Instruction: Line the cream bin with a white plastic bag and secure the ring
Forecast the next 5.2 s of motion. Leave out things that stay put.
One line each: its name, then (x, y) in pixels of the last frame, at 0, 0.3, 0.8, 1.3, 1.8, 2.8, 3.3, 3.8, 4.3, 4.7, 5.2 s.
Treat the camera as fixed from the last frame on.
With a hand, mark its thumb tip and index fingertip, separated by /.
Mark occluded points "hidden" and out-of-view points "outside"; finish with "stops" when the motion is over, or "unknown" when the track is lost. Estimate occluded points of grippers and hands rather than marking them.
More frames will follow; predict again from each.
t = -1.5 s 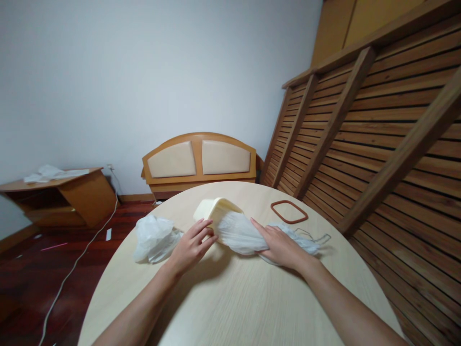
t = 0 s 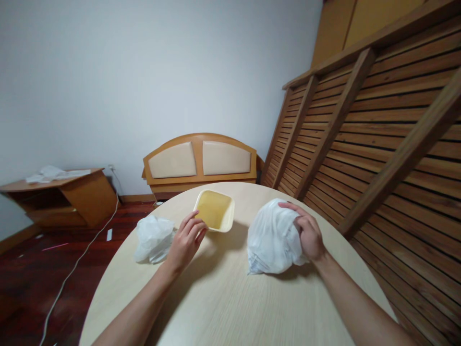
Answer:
white plastic bag: (275, 238) (264, 243) (250, 255) (251, 253) (246, 259) (247, 260) (246, 246) (241, 254) (236, 255) (236, 258) (232, 259)
left hand: (205, 228)/(208, 228) (204, 224)/(204, 219) (243, 270)/(221, 224) (234, 269)/(239, 239) (222, 271)/(235, 249) (224, 274)/(239, 262) (231, 257)/(236, 243) (231, 250)/(232, 226) (232, 265)/(236, 236) (233, 264)/(236, 244) (230, 246)/(227, 240)
right hand: (292, 216)/(279, 206) (269, 226)/(267, 212) (255, 249)/(250, 228) (266, 250)/(248, 234) (246, 287)/(232, 235) (259, 269)/(241, 255) (266, 251)/(252, 234) (255, 255)/(240, 245) (247, 271)/(234, 265) (243, 257)/(233, 255) (238, 267)/(228, 236)

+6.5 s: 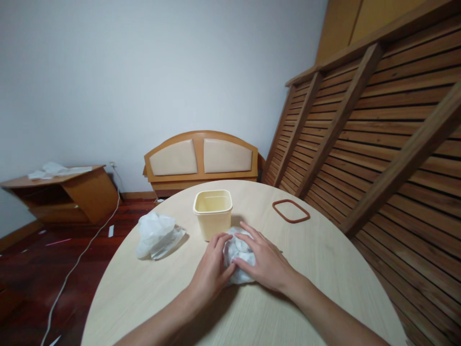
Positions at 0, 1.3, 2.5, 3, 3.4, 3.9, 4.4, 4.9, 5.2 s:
cream plastic bin: (214, 213) (214, 213) (214, 213) (217, 215) (219, 216) (227, 219) (238, 216) (241, 212) (237, 207)
white plastic bag: (238, 257) (251, 258) (309, 227) (321, 228) stops
left hand: (233, 262)/(234, 239) (239, 263)/(240, 236) (203, 227)/(205, 208) (205, 229)/(207, 210) (204, 227)/(209, 212) (210, 223)/(217, 218) (224, 239)/(221, 213) (225, 245)/(226, 220) (190, 229)/(189, 213)
right hand: (238, 257)/(234, 234) (250, 255)/(252, 240) (300, 218)/(319, 209) (274, 223)/(280, 207) (252, 239)/(256, 226) (248, 239)/(251, 224) (249, 230)/(251, 217) stops

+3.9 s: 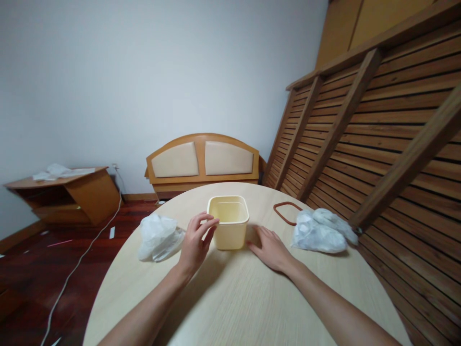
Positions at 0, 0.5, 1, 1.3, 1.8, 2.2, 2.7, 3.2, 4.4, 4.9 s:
cream plastic bin: (229, 222) (240, 219) (243, 215) (239, 210) stops
white plastic bag: (160, 237) (160, 237) (160, 237) (160, 237) (167, 230) (204, 233) (217, 232) (232, 251) (228, 239) (227, 240)
left hand: (212, 226)/(219, 220) (225, 241)/(223, 215) (226, 248)/(228, 222) (192, 231)/(191, 215) (191, 234)/(185, 223) (220, 256)/(222, 237) (222, 251)/(232, 247) (230, 246)/(231, 248) (215, 228)/(213, 236) (211, 228)/(210, 237)
right hand: (249, 242)/(252, 226) (251, 233)/(252, 220) (253, 232)/(254, 222) (253, 233)/(256, 222) (253, 234)/(256, 224) (253, 235)/(256, 222) (253, 238)/(254, 219) (243, 254)/(242, 238) (248, 243)/(255, 240) (258, 225)/(260, 224)

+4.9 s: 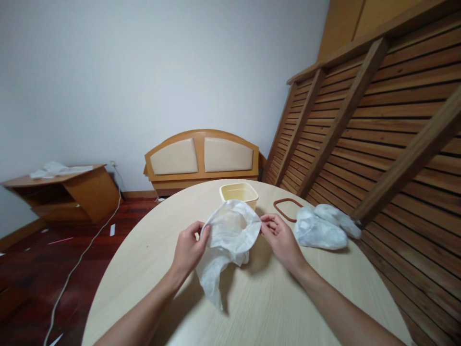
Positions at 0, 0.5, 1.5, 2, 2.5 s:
white plastic bag: (227, 242) (223, 243) (235, 238) (237, 237) (245, 241)
left hand: (210, 226)/(210, 235) (211, 223)/(206, 221) (200, 215)/(196, 215) (217, 233)/(208, 213) (217, 241)/(218, 228)
right hand: (259, 222)/(261, 222) (242, 265)/(237, 255) (288, 216)/(276, 213) (257, 238)/(251, 225) (270, 219)/(270, 205)

